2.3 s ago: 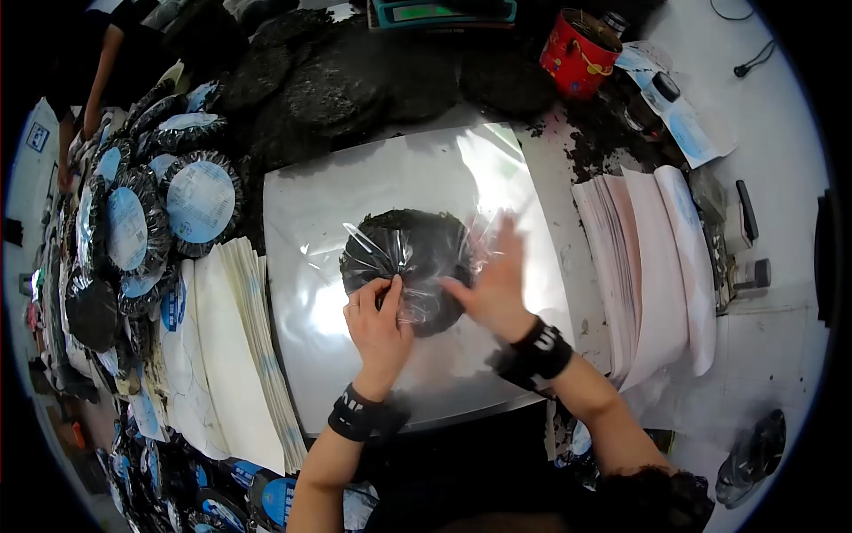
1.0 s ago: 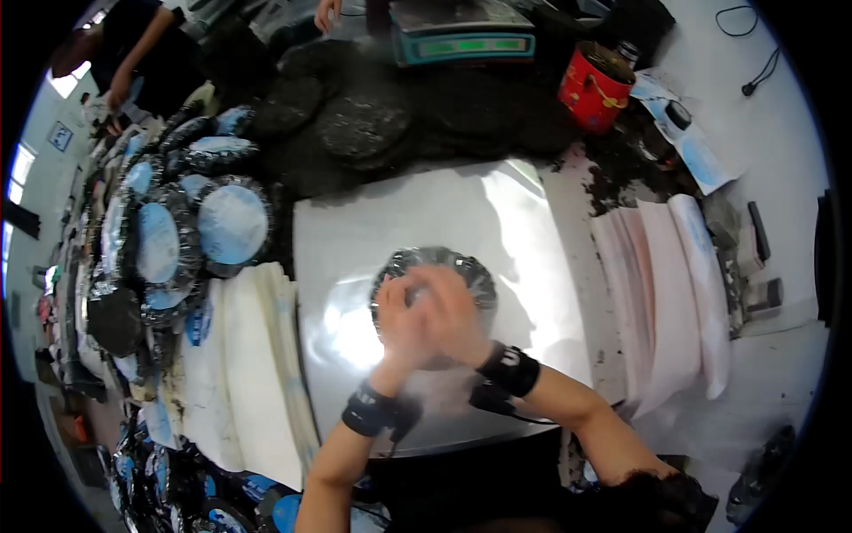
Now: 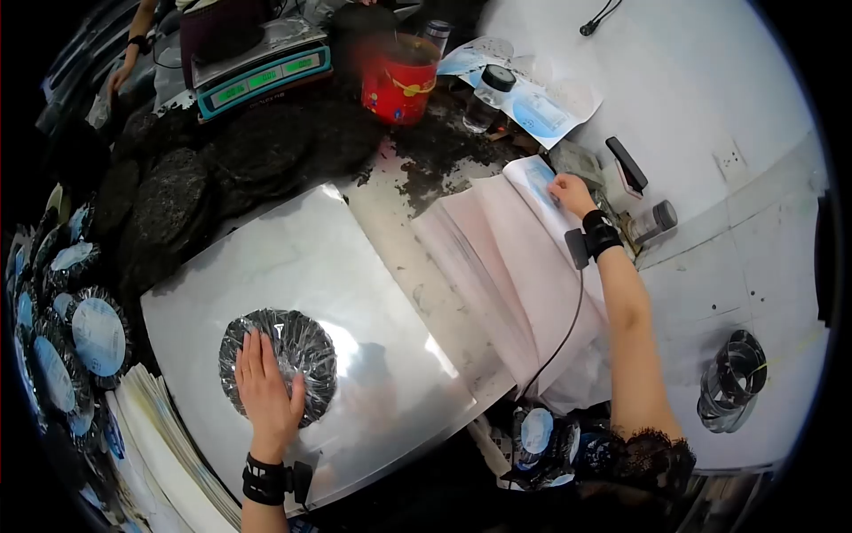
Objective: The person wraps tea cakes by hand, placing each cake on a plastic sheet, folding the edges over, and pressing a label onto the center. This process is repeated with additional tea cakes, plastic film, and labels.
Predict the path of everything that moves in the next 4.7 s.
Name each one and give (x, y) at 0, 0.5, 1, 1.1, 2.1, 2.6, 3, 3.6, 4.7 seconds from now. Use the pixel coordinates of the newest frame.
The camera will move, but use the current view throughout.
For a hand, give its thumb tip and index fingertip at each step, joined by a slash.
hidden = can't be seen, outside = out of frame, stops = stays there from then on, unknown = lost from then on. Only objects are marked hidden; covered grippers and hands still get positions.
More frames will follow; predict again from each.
round dark tea cake: (278, 366) (275, 373) (268, 372) (265, 373) (216, 392) hidden hidden hidden hidden
round dark tea cake: (339, 137) (339, 137) (339, 137) (339, 137) (306, 141) (213, 207) (276, 331) (273, 362) (273, 364)
clear plastic wrapping sheet: (278, 366) (275, 373) (268, 372) (265, 373) (216, 392) hidden hidden hidden hidden
clear plastic wrapping sheet: hidden hidden hidden hidden (298, 355) (298, 355) (298, 355) (297, 366) (267, 336)
round blue label: (542, 183) (585, 226) (262, 372) (259, 373) (215, 396) hidden hidden hidden hidden
left hand: (294, 376)/(263, 336) (295, 376)/(261, 339) (294, 383)/(280, 355) (296, 382)/(282, 354) (174, 425)/(166, 413) (165, 434)/(165, 416) (220, 370)/(202, 350) (270, 510)/(263, 502) (305, 401)/(246, 364)
right hand: (543, 186)/(551, 192) (567, 178)/(573, 182) (302, 405)/(282, 355) (290, 366)/(271, 322) (276, 195)/(260, 141) (218, 260)/(195, 235) (281, 310)/(292, 269) (273, 424)/(243, 366) (278, 397)/(267, 343)

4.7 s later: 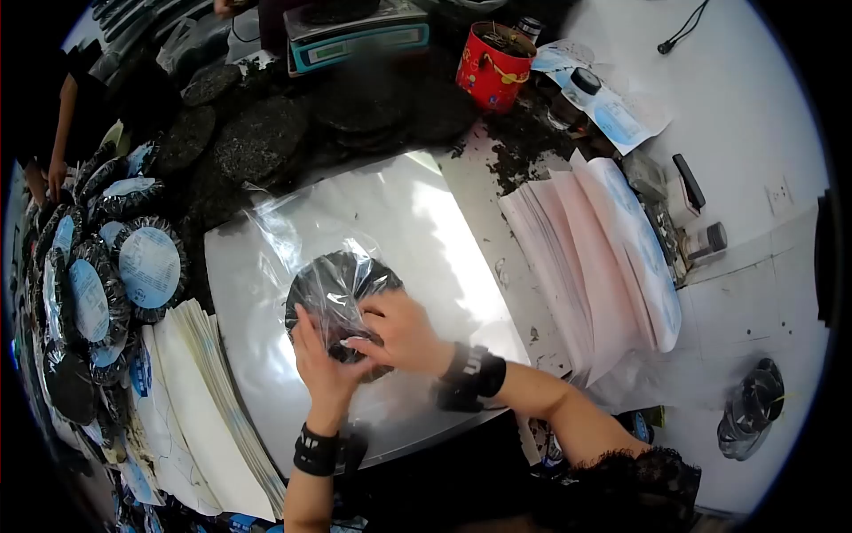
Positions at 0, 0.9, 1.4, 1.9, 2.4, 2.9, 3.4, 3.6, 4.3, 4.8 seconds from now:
round dark tea cake: (346, 314) (333, 308) (380, 321) (399, 327) (401, 326) (349, 316) (338, 313) (345, 312) (60, 243) hidden
round dark tea cake: (362, 100) (362, 100) (362, 100) (362, 100) (362, 100) (362, 100) (362, 100) (362, 100) (358, 229) (344, 301)
clear plastic wrapping sheet: (333, 290) (356, 319) (340, 317) (333, 315) (332, 318) (352, 320) (362, 326) (360, 326) (60, 243) hidden
round blue label: hidden hidden hidden (662, 297) (719, 285) (346, 316) (344, 320) (346, 319) (57, 243) hidden
left hand: (376, 354)/(322, 309) (355, 326)/(338, 299) (378, 330)/(356, 286) (366, 323)/(353, 285) (368, 323)/(355, 285) (383, 342)/(370, 310) (290, 342)/(270, 307) (304, 334)/(287, 317) (95, 334)/(103, 312) (316, 313)/(284, 288)
right hand: (354, 345)/(354, 288) (341, 280)/(345, 260) (365, 331)/(364, 315) (652, 317)/(671, 311) (748, 298)/(743, 293) (381, 363)/(372, 307) (325, 364)/(300, 316) (329, 361)/(302, 316) (378, 283)/(358, 234) (369, 288)/(385, 254)

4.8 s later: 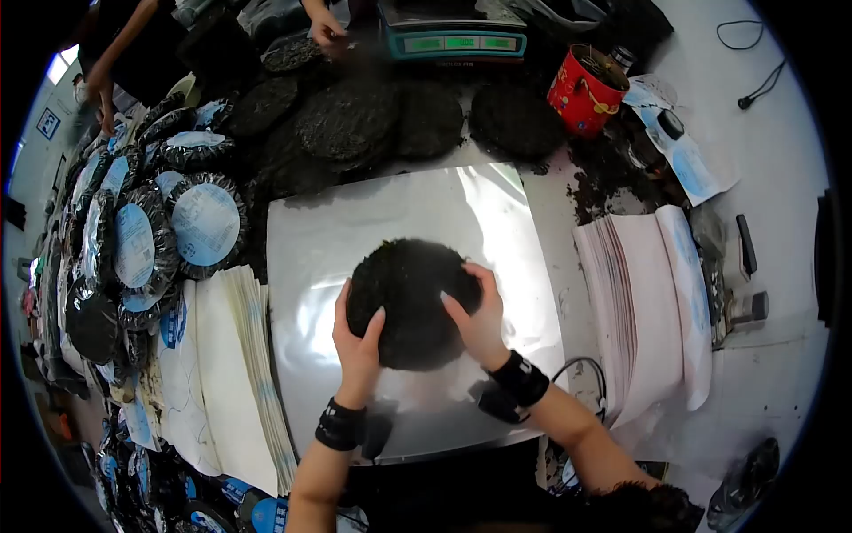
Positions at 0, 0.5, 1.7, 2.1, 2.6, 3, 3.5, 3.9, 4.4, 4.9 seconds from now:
round dark tea cake: (413, 302) (411, 313) (401, 319) (397, 319) (404, 318) (413, 320) (417, 319) (409, 321) (414, 320) (402, 339)
clear plastic wrapping sheet: (410, 313) (411, 331) (390, 296) (396, 297) (402, 318) (421, 321) (434, 323) (413, 323) (414, 321) (402, 338)
round blue label: hidden hidden hidden hidden hidden hidden (701, 305) (467, 290) (404, 322) (396, 340)
left hand: (382, 310)/(352, 277) (329, 422)/(325, 411) (427, 362)/(401, 314) (426, 346)/(393, 294) (411, 321)/(403, 292) (432, 335)/(424, 294) (431, 331)/(423, 299) (426, 326)/(420, 293) (368, 320)/(361, 279) (342, 339)/(342, 325)
right hand: (441, 294)/(463, 263) (384, 363)/(381, 299) (431, 343)/(404, 310) (396, 323)/(402, 281) (403, 318)/(407, 292) (519, 329)/(520, 319) (709, 324)/(713, 319) (484, 337)/(495, 286) (381, 342)/(377, 281) (455, 225)/(468, 170)

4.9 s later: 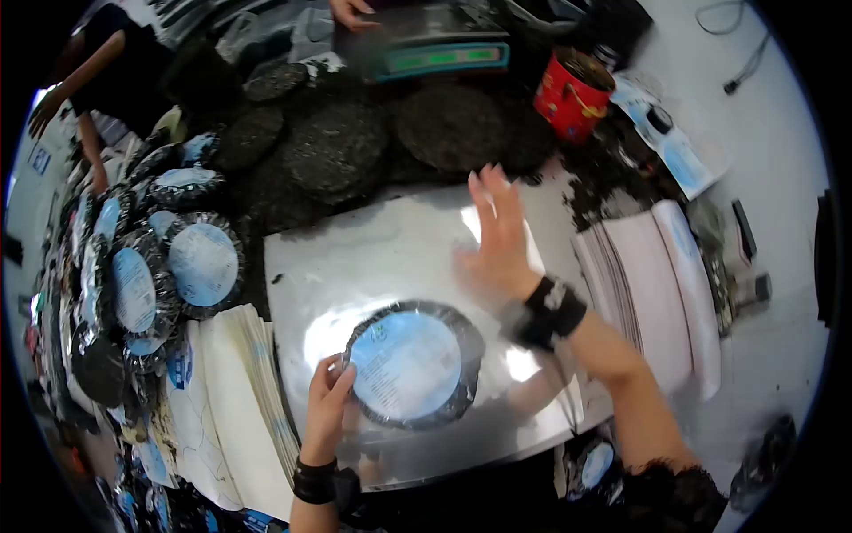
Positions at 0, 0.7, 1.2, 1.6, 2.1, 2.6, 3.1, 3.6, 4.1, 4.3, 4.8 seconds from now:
round dark tea cake: (450, 127) (428, 321) (416, 334) (413, 349) (416, 351) (409, 343) (386, 338) (395, 347) (430, 361) (451, 348) (453, 357)
clear plastic wrapping sheet: (415, 326) (415, 326) (415, 326) (417, 359) (410, 343) (398, 315) (395, 317) (398, 345) (425, 359) (445, 349) (449, 356)
left hand: (353, 370)/(351, 356) (356, 374)/(320, 342) (382, 336)/(346, 310) (348, 478)/(346, 472) (427, 378)/(399, 345) (435, 393)/(410, 344) (428, 363)/(394, 318) (408, 345)/(395, 325) (416, 365)/(405, 314) (435, 376)/(423, 317) (434, 379)/(425, 318)
right hand: (455, 248)/(465, 191) (409, 370)/(417, 311) (409, 364)/(412, 299) (394, 386)/(379, 327) (415, 403)/(410, 337) (435, 363)/(433, 333) (395, 350)/(391, 286) (397, 331)/(403, 306) (419, 365)/(429, 357) (488, 345)/(492, 331) (684, 233)/(690, 242)

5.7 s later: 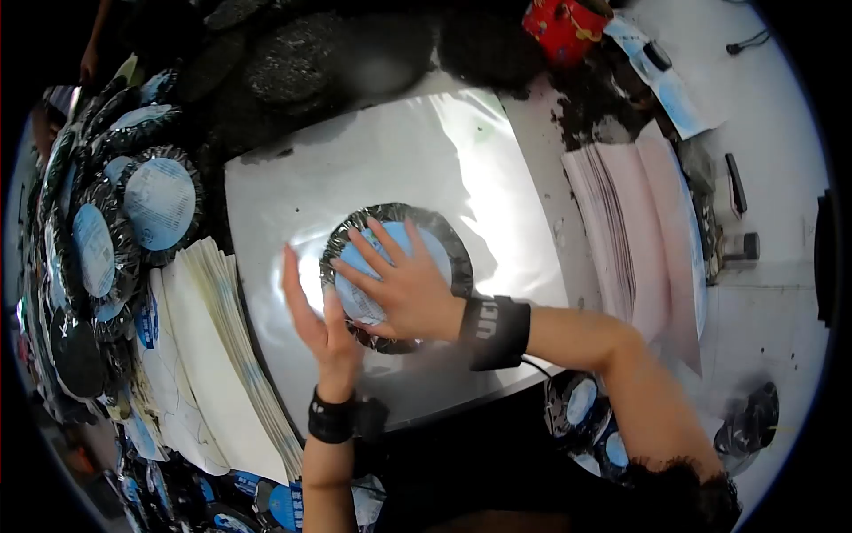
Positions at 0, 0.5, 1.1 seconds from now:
round dark tea cake: (397, 277) (402, 282) (43, 163)
round dark tea cake: (487, 51) (490, 45) (407, 220)
clear plastic wrapping sheet: (397, 277) (402, 282) (43, 163)
round blue label: (391, 276) (401, 278) (40, 159)
left hand: (326, 287)/(298, 248) (337, 301)/(326, 286) (293, 275)/(280, 240)
right hand: (361, 321)/(338, 260) (480, 78)/(483, 35) (428, 244)/(454, 170)

